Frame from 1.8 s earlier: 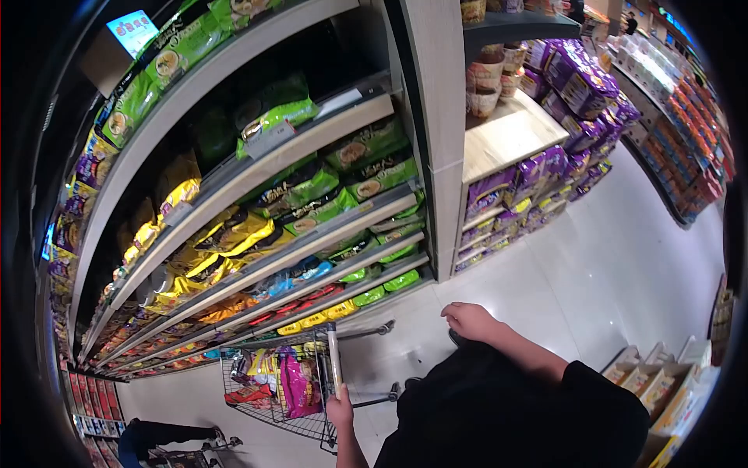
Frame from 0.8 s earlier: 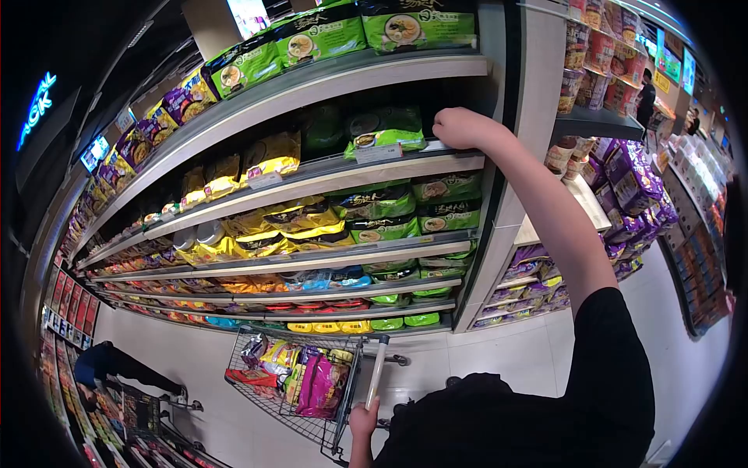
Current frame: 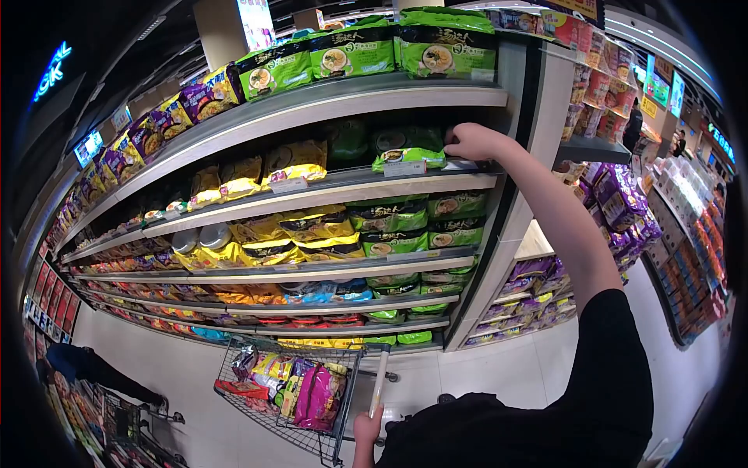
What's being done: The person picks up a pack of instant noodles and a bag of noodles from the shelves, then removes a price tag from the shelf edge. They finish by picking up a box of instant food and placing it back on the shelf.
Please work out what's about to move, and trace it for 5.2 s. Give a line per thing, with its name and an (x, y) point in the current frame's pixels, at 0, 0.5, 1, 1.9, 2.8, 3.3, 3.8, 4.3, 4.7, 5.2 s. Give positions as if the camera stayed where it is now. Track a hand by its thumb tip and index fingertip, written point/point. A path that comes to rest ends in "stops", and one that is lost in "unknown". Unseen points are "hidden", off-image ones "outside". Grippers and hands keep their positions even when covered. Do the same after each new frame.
wire shopping cart with groceries: (292, 392) (294, 390) (294, 389) (282, 391) (286, 387) (288, 372) (286, 368) (280, 379) (277, 385) (268, 384)
left hand: (382, 407)/(374, 421) (380, 407)/(370, 421) (381, 407)/(372, 420) (380, 407)/(374, 420) (379, 403)/(374, 414) (371, 394)/(365, 404) (369, 386)/(365, 397) (368, 383)/(363, 391) (365, 382)/(360, 389) (350, 383)/(346, 390)
right hand: (448, 150)/(452, 147) (437, 145)/(447, 143) (438, 148)/(448, 148) (380, 404)/(364, 396) (380, 381)/(377, 380) (364, 371)/(362, 370) (362, 361)/(360, 361) (363, 355)/(360, 355) (364, 357)/(362, 354) (352, 356)/(351, 355)

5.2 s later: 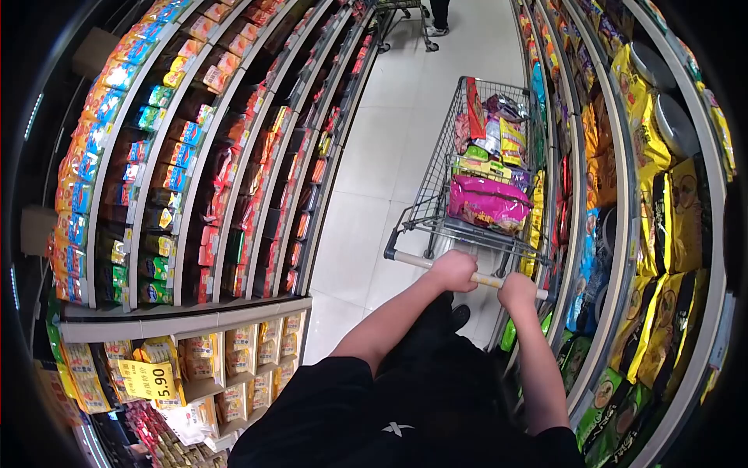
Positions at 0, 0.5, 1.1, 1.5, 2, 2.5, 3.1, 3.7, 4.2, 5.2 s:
wire shopping cart with groceries: (485, 173) (486, 143) (475, 119) (472, 127) (476, 130) (477, 138) (498, 142) (502, 148) (500, 146) (492, 138)
left hand: (473, 285)/(465, 275) (483, 250)/(475, 242) (493, 201)/(489, 197) (453, 189)/(447, 197) (454, 193)/(448, 201) (447, 207)/(440, 215) (446, 212)/(436, 219) (447, 213)/(436, 220) (446, 210)/(437, 217) (441, 202)/(434, 210)
right hand: (506, 290)/(508, 289) (515, 257)/(518, 255) (521, 230)/(527, 229) (515, 239)/(523, 235) (500, 247)/(522, 245) (522, 235)/(531, 238) (549, 210)/(550, 206) (675, 143)/(653, 139) (663, 138)/(645, 125) (531, 217)/(535, 221)

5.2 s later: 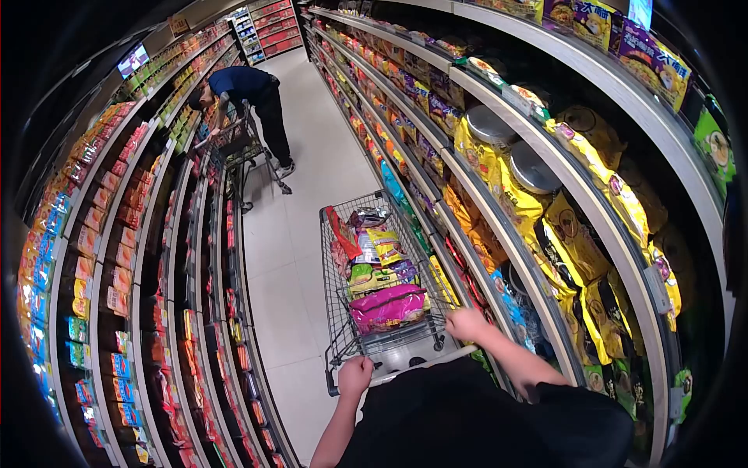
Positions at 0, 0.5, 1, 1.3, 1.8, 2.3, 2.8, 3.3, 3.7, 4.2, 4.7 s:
wire shopping cart with groceries: (380, 281) (383, 277) (379, 280) (382, 287) (383, 283) (386, 294) (387, 302) (412, 329) (434, 371) (447, 413) (440, 421)
left hand: (369, 359)/(366, 366) (369, 360)/(363, 367) (369, 367)/(365, 374) (373, 377)/(369, 385) (368, 367)/(363, 376) (374, 381)/(369, 390) (378, 387)/(373, 397) (385, 406)/(379, 414) (393, 438)/(387, 445) outside outside
right hand: (448, 324)/(453, 323) (447, 337)/(452, 337) (449, 343)/(455, 344) (454, 351)/(458, 352) (450, 342)/(453, 342) (455, 355)/(459, 355) (460, 361)/(465, 363) (469, 381)/(473, 380) (481, 413)/(483, 412) (501, 446)/(502, 441) (603, 437)/(582, 440)

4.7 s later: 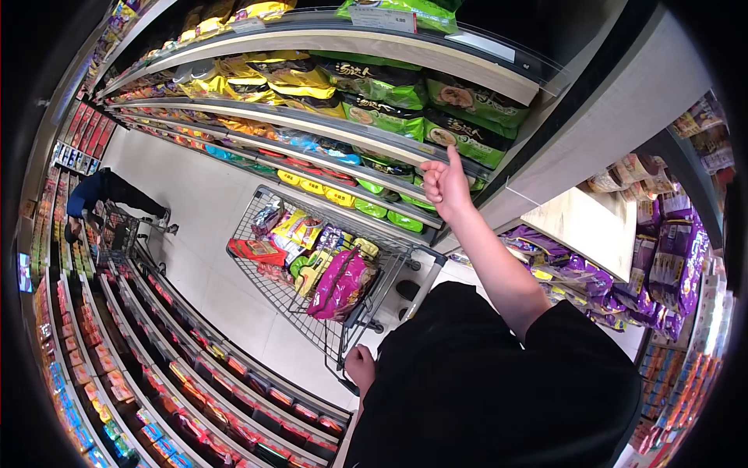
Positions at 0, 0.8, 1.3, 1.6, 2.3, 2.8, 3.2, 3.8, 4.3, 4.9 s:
wire shopping cart with groceries: (318, 263) (317, 264) (317, 262) (314, 266) (315, 260) (315, 261) (311, 256) (308, 252) (302, 245) (283, 244)
left hand: (359, 345)/(363, 356) (363, 339)/(366, 350) (360, 337)/(364, 347) (360, 335)/(364, 344) (355, 333)/(359, 342) (355, 332)/(359, 342) (350, 332)/(353, 341) (343, 328)/(348, 340) (336, 325)/(342, 339) (314, 321)/(319, 333)
right hand: (451, 147)/(425, 166) (444, 148)/(433, 150) (436, 150)/(436, 149) (431, 145)/(433, 143) (437, 146)/(436, 147) (441, 152)/(438, 148) (406, 237)/(402, 234) (388, 259)/(391, 258) (380, 256)/(383, 255) (397, 185)/(394, 179)

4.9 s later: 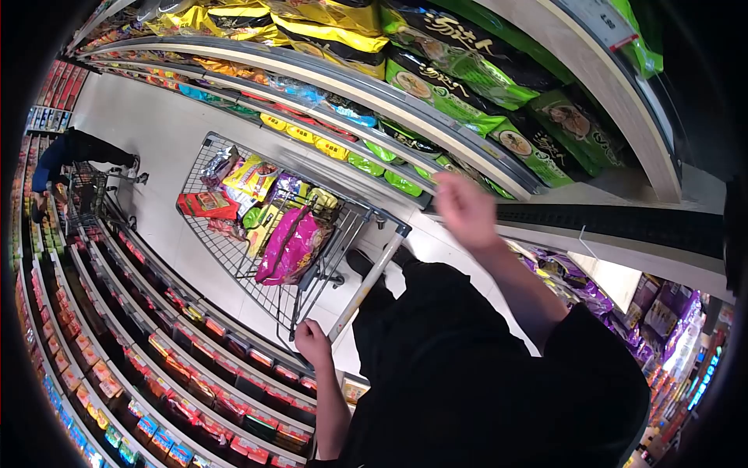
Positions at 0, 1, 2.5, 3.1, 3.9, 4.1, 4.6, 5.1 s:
wire shopping cart with groceries: (269, 225) (246, 203) (250, 189) stops
yellow and white price tag: (491, 152) (477, 135) (469, 194) (479, 178) (449, 190) (450, 194) (446, 198) (466, 185)
white price tag with red edge: (432, 117) (432, 117) (411, 99) (443, 134) (420, 193) (421, 196) (419, 199) (423, 191)
left hand: (308, 319)/(314, 331) (282, 293)/(288, 304) (418, 102)/(413, 96) (425, 132)/(418, 127) (417, 185)/(424, 178) (420, 196)/(427, 182) (416, 199)/(426, 183) (404, 191)/(412, 176)
right hand: (441, 188)/(436, 178) (500, 149)/(499, 140) (482, 214)/(483, 202) (499, 194)/(498, 179) (471, 200)/(470, 184) (472, 203)/(471, 188) (471, 205)/(467, 190) (492, 194)/(489, 182)

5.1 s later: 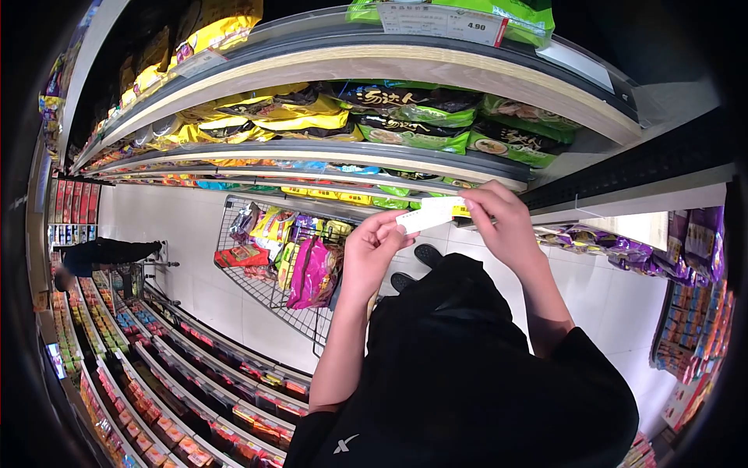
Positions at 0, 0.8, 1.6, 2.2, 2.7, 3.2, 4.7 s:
yellow and white price tag: (445, 207) (442, 219) (439, 213) (438, 206) (424, 221) (424, 226) (457, 202)
white price tag with red edge: (421, 220) (413, 228) (411, 224) (412, 224) (406, 228) hidden hidden
left hand: (401, 228)/(405, 213) (396, 234)/(397, 220) (395, 231)/(395, 217) (393, 230)/(394, 216) (398, 232)/(400, 216) (402, 237)/(402, 217) (441, 209)/(446, 193)
right hand: (471, 205)/(465, 195) (468, 212)/(459, 206) (464, 208)/(456, 200) (464, 199)/(457, 193) (449, 212)/(442, 206) (450, 219)/(439, 209) (478, 204)/(470, 191)

